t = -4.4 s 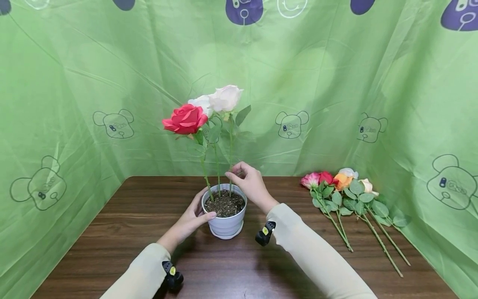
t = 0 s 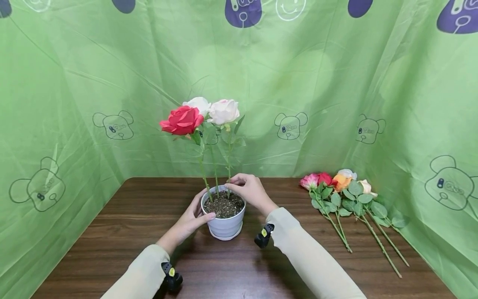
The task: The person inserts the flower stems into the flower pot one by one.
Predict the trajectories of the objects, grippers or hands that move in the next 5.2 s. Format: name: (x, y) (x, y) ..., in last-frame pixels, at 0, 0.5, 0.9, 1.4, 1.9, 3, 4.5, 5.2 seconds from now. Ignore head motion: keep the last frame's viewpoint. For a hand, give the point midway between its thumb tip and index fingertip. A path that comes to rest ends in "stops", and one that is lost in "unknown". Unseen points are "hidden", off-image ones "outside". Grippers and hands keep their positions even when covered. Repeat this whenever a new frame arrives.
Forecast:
bright pink rose: (320, 204) (320, 204) (320, 204) (320, 204) (320, 204) (319, 203) (313, 196) (299, 176)
right hand: (225, 186) (228, 182) (239, 185) (259, 191) (287, 202) (329, 220) (322, 214) (307, 202)

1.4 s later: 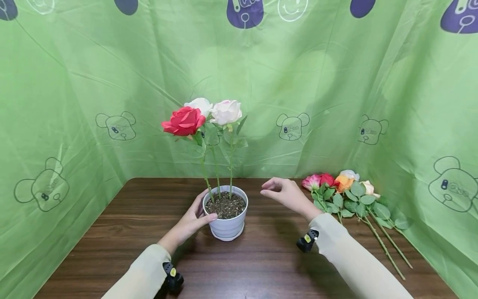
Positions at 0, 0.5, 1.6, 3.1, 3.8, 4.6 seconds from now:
bright pink rose: (321, 203) (321, 203) (321, 204) (315, 197) (301, 178) (285, 154)
right hand: (261, 191) (289, 202) (331, 221) (324, 215) (309, 203) (286, 188)

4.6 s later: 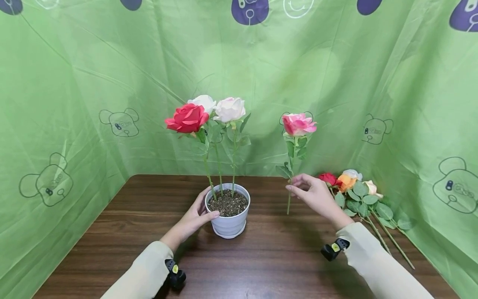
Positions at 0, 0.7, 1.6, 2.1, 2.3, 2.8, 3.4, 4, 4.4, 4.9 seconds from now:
bright pink rose: (294, 154) (276, 136) (235, 144) (229, 146) (226, 145) (223, 156) stops
right hand: (288, 187) (262, 174) (227, 178) (223, 179) (223, 179) (222, 187) (222, 191) stops

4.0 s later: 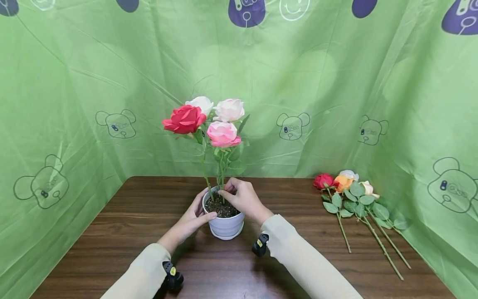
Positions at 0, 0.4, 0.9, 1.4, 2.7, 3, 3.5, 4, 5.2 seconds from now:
right hand: (220, 193) (219, 194) (220, 194) (219, 194) (232, 191) (243, 196) (273, 204) (313, 210) (340, 224)

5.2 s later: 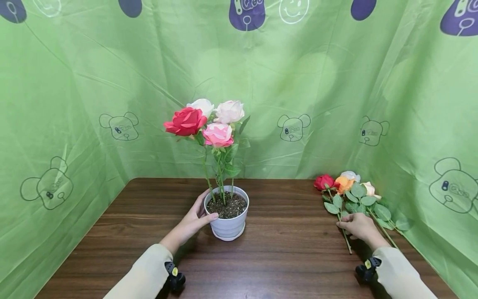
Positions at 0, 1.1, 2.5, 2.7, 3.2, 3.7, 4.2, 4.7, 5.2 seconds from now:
red rose: (336, 207) (320, 189) (275, 149) (268, 145) (255, 136) (251, 142) (245, 148) (241, 150) (243, 153)
right hand: (341, 225) (326, 212) (275, 188) (267, 184) (248, 176) (239, 180) (236, 183) (237, 186) (235, 190)

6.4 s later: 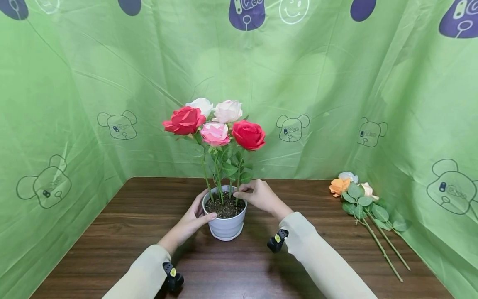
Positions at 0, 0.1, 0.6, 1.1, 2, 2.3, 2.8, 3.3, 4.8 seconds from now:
red rose: (240, 160) (242, 159) (242, 157) (242, 157) (256, 158) (254, 158) (235, 158) (238, 158) (240, 157)
right hand: (233, 197) (234, 197) (233, 196) (232, 195) (237, 192) (237, 192) (233, 194) (235, 195) (247, 193)

